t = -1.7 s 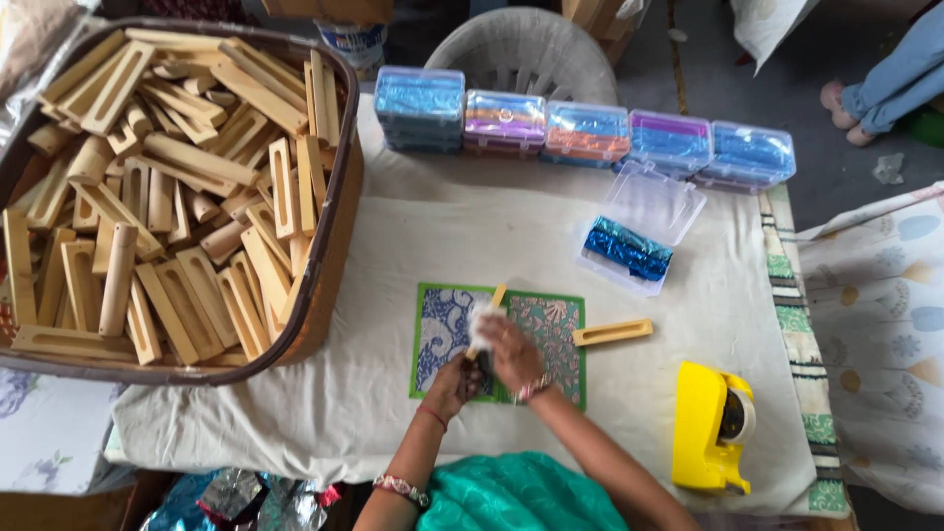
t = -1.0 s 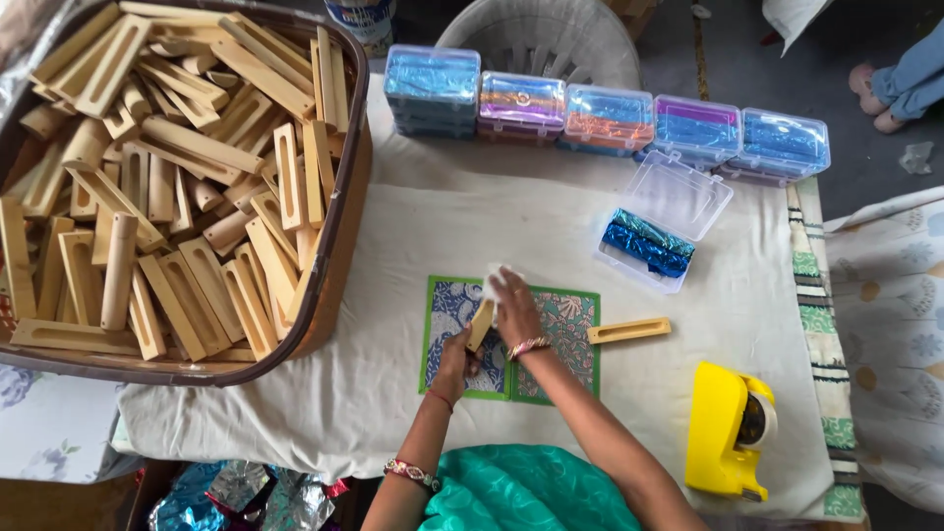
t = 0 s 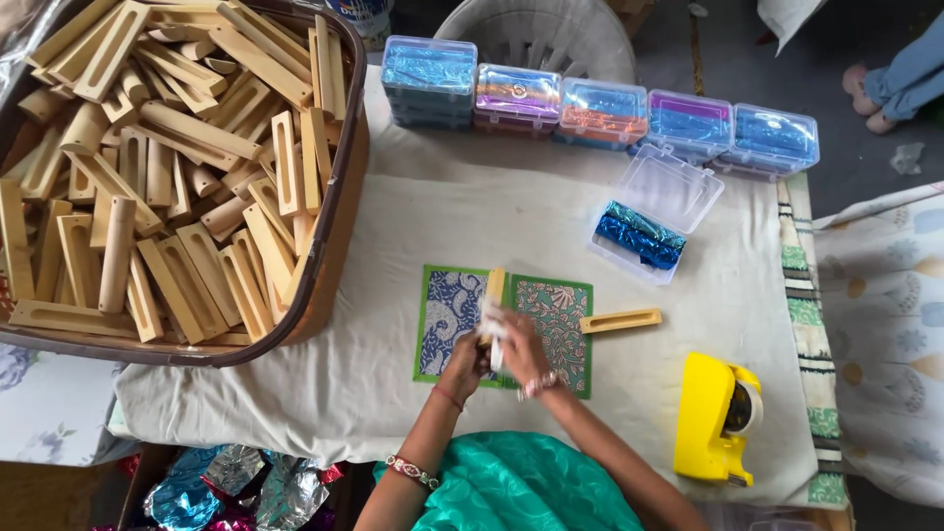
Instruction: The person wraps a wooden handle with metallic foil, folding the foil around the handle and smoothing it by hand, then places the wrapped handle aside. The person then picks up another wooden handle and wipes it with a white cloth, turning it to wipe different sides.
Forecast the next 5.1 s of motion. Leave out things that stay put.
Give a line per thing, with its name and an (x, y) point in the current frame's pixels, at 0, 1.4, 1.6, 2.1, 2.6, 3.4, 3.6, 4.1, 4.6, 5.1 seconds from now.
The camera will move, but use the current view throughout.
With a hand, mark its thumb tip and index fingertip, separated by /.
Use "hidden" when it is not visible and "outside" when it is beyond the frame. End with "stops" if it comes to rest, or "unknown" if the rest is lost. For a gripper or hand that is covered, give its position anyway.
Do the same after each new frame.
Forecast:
slotted wooden handle: (493, 302) (481, 322) (480, 325) (483, 324) (483, 323) (481, 328) (487, 333) (493, 313) stops
white cloth: (491, 327) (497, 322) (496, 301) (492, 337) (488, 347) (493, 301) (510, 304) (502, 340) (504, 350) (500, 368)
left hand: (481, 325)/(492, 335) (463, 327)/(479, 341) (468, 329)/(481, 345) (468, 331)/(482, 345) (467, 330)/(481, 340) (476, 332)/(480, 349) (480, 336)/(483, 357) (486, 326)/(501, 342) (493, 330)/(510, 334) (488, 323)/(502, 329)
right hand: (505, 339)/(487, 318) (498, 337)/(494, 318) (503, 309)/(497, 296) (501, 333)/(490, 332) (497, 355)/(482, 353) (492, 297)/(487, 281) (500, 292)/(501, 283) (506, 348)/(502, 323) (502, 358)/(497, 331) (500, 363)/(498, 349)

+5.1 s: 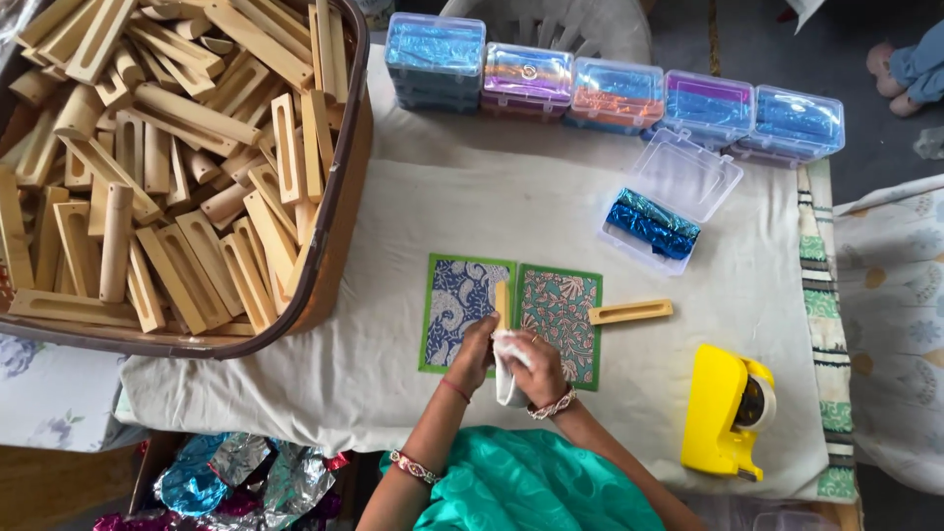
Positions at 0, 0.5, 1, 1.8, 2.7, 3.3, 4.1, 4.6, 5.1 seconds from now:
slotted wooden handle: (503, 311) (491, 307) (485, 329) stops
white cloth: (506, 363) (478, 331) (490, 309) (468, 323) (501, 311) (483, 304) (481, 305) (510, 318) (498, 310)
left hand: (494, 316)/(508, 322) (463, 320)/(487, 318) (475, 324)/(487, 329) (455, 324)/(478, 323) (464, 320)/(487, 332) (462, 320)/(483, 338) stops
right hand: (506, 358)/(505, 343) (473, 348)/(465, 328) (484, 327)/(490, 295) (475, 334)/(471, 308) (519, 314)/(509, 290) (489, 316)/(480, 306) (493, 315)/(479, 310) (503, 298)/(501, 299) (489, 298)/(499, 293)

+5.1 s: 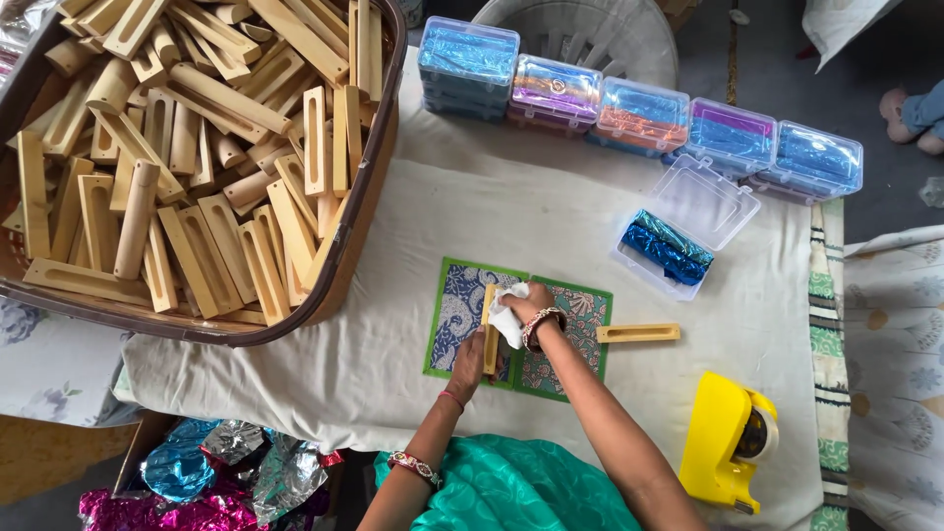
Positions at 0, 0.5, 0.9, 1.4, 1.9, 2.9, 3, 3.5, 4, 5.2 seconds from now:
slotted wooden handle: (490, 327) (495, 308) (489, 326) (485, 312) (483, 309) (482, 328) (480, 333) (482, 318) stops
white cloth: (509, 313) (504, 358) (534, 381) (481, 336) (472, 342) (486, 281) (478, 307) (530, 354) (486, 325) (503, 281)
left hand: (478, 325)/(497, 344) (483, 323)/(495, 329) (481, 327)/(498, 341) (472, 334)/(488, 336) (457, 316)/(490, 330) (473, 322)/(489, 336) (472, 324)/(487, 335) (471, 320)/(486, 330) stops
right hand: (502, 299)/(511, 295) (491, 343)/(495, 338) (531, 368)/(537, 359) (487, 351)/(480, 325) (486, 362)/(468, 340) (491, 299)/(486, 274) (484, 326)/(477, 299) (535, 360)/(531, 339) (495, 336)/(479, 325) (508, 312)/(496, 277)

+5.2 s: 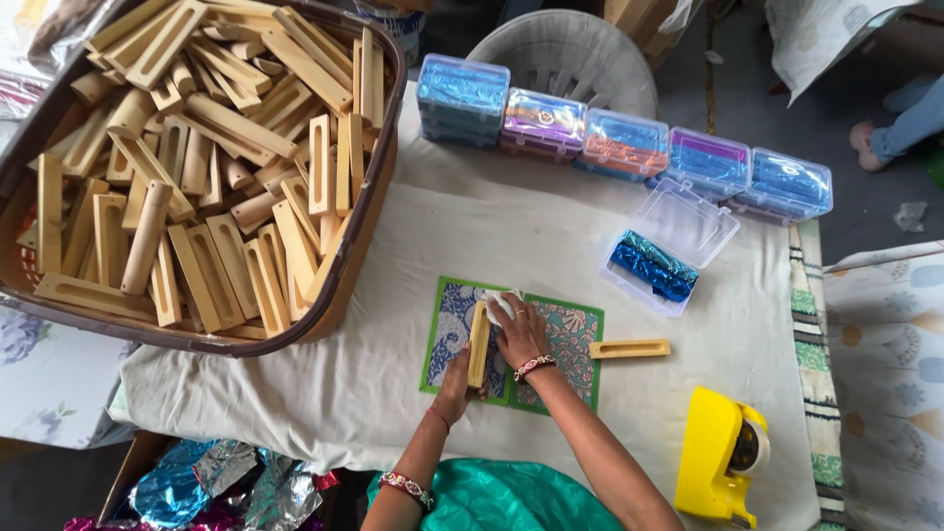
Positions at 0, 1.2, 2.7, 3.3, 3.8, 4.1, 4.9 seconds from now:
slotted wooden handle: (479, 344) (482, 328) (523, 298) (523, 298) hidden hidden hidden
slotted wooden handle: (630, 350) (630, 350) (610, 351) (569, 336) (509, 316) (503, 283) (547, 317)
white cloth: (499, 305) (490, 346) (615, 431) stops
left hand: (465, 341)/(489, 354) (462, 341)/(485, 362) (488, 335)/(470, 305) (471, 322)/(476, 291) (459, 327)/(463, 299) (452, 314)/(459, 284) (451, 326)/(457, 297)
right hand: (504, 336)/(492, 301) (495, 367)/(482, 362) (611, 353)/(619, 337) (578, 357)/(582, 328) (525, 328)/(514, 302) (518, 296)/(509, 272) (554, 334)/(555, 309)

